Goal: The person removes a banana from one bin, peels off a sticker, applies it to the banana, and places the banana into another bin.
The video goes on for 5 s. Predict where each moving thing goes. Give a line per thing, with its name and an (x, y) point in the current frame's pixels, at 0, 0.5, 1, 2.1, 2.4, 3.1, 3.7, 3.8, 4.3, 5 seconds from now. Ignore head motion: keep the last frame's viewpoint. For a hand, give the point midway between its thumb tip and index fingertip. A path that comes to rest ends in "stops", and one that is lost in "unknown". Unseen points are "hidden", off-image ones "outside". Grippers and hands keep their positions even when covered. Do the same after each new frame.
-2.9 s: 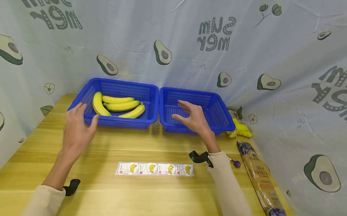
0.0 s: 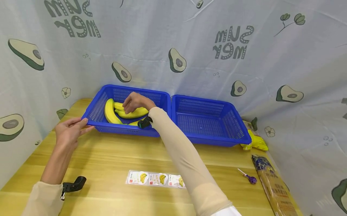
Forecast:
yellow banana: (132, 114) (133, 114) (135, 115) (156, 117) (165, 131) (172, 154) (167, 158) stops
right hand: (129, 110) (142, 110) (149, 114) (166, 116) (177, 132) (185, 156) (180, 161) (180, 162) (181, 165) (183, 162)

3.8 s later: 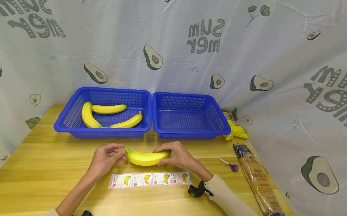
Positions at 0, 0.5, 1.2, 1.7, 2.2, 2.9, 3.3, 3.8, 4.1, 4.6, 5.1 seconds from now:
strip of banana stickers: (150, 179) (150, 179) (150, 179) (150, 179) (150, 179) (149, 180) (146, 180) (139, 181) (134, 188) stops
white banana sticker: (181, 178) (181, 178) (181, 178) (181, 178) (181, 178) (176, 180) (176, 179) (172, 180) (168, 177) (167, 181) (167, 183)
left hand: (130, 151) (135, 154) (134, 154) (141, 162) (153, 173) (158, 178) (158, 179) (165, 181) (162, 181) stops
right hand: (161, 160) (163, 163) (164, 160) (170, 159) (179, 175) (181, 181) (178, 179) (172, 182) (167, 181) (167, 181) (172, 181)

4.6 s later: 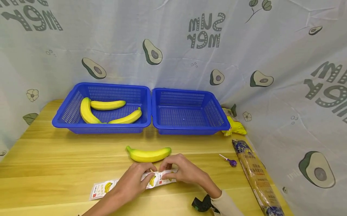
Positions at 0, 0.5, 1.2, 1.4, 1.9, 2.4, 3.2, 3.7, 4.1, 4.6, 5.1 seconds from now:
white banana sticker: (167, 176) (166, 179) (166, 179) (166, 177) (164, 172) (157, 166) (152, 157) stops
left hand: (162, 175) (160, 176) (158, 180) (157, 180) (156, 182) (155, 168) (148, 158) (148, 157) (147, 158) (151, 156) (155, 157)
right hand: (166, 177) (172, 177) (175, 176) (176, 175) (173, 169) (166, 162) (164, 153) (164, 152) (164, 153) (161, 155) (160, 157)

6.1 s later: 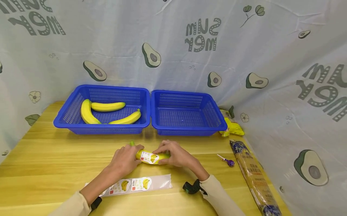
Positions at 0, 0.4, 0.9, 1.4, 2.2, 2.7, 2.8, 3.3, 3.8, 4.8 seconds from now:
yellow banana: (149, 158) (151, 160) (158, 156) (165, 139) (165, 111) (164, 108) (163, 109) (162, 111) (162, 114) (162, 116)
white banana sticker: (150, 158) (152, 161) (159, 158) (165, 140) (164, 110) (163, 107) (162, 107) (161, 111) (161, 115) (162, 115)
left hand: (148, 156) (152, 159) (157, 150) (154, 139) (163, 127) (163, 126) (163, 127) (163, 128) (163, 128) (166, 141)
right hand: (161, 160) (160, 158) (163, 154) (172, 137) (172, 107) (170, 106) (169, 107) (168, 111) (167, 114) (170, 108)

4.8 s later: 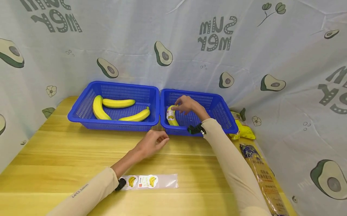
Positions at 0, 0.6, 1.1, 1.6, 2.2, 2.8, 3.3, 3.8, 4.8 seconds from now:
left hand: (175, 141) (168, 142) (169, 143) (169, 142) (147, 130) (110, 117) (83, 112) (82, 113) (78, 113)
right hand: (179, 108) (177, 110) (173, 111) (166, 106) (144, 100) (134, 97) (132, 98) (132, 99) (133, 105)

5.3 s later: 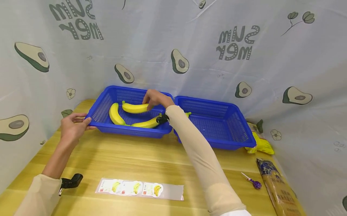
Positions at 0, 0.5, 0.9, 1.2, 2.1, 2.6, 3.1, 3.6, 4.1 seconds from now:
yellow banana: (136, 109) (145, 107) (155, 116) (163, 127) (174, 152) (172, 162) (173, 165) stops
left hand: (94, 117) (95, 118) (95, 118) (95, 119) (94, 119) (95, 120) (95, 125) (131, 151) (149, 181)
right hand: (150, 107) (160, 106) (172, 115) (182, 125) (194, 154) (193, 162) (192, 165) stops

